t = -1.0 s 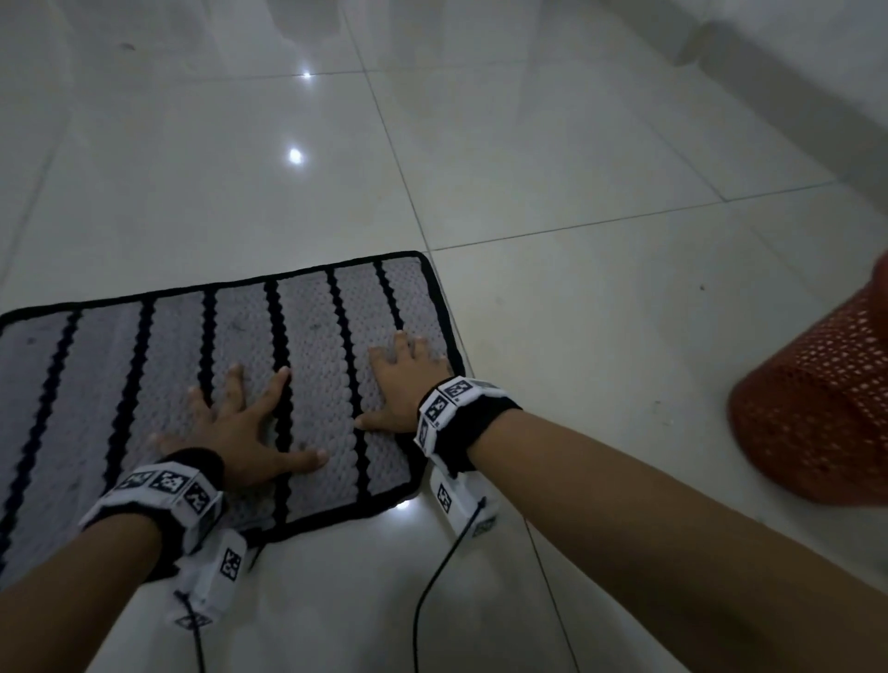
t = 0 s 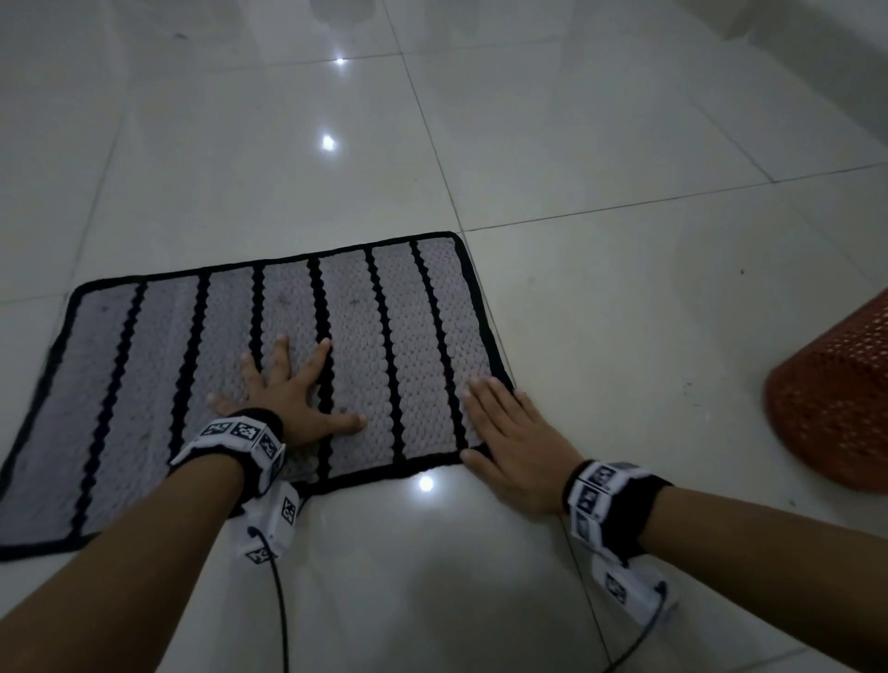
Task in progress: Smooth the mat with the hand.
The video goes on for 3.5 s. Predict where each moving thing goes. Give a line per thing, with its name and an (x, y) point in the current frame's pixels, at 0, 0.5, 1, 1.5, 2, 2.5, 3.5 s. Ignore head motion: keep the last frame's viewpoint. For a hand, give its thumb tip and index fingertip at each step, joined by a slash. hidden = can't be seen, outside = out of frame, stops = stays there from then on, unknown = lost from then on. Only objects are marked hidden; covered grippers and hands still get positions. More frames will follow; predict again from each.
left hand: (368, 426)/(331, 344) (363, 427)/(326, 345) (364, 427)/(325, 345) (439, 450)/(408, 376) (438, 454)/(408, 377) (425, 453)/(408, 394) (434, 501)/(411, 425)
right hand: (467, 449)/(469, 390) (475, 484)/(474, 415) (483, 487)/(485, 414) (434, 477)/(432, 414) (465, 436)/(478, 380) (551, 554)/(551, 475) (502, 472)/(504, 408)

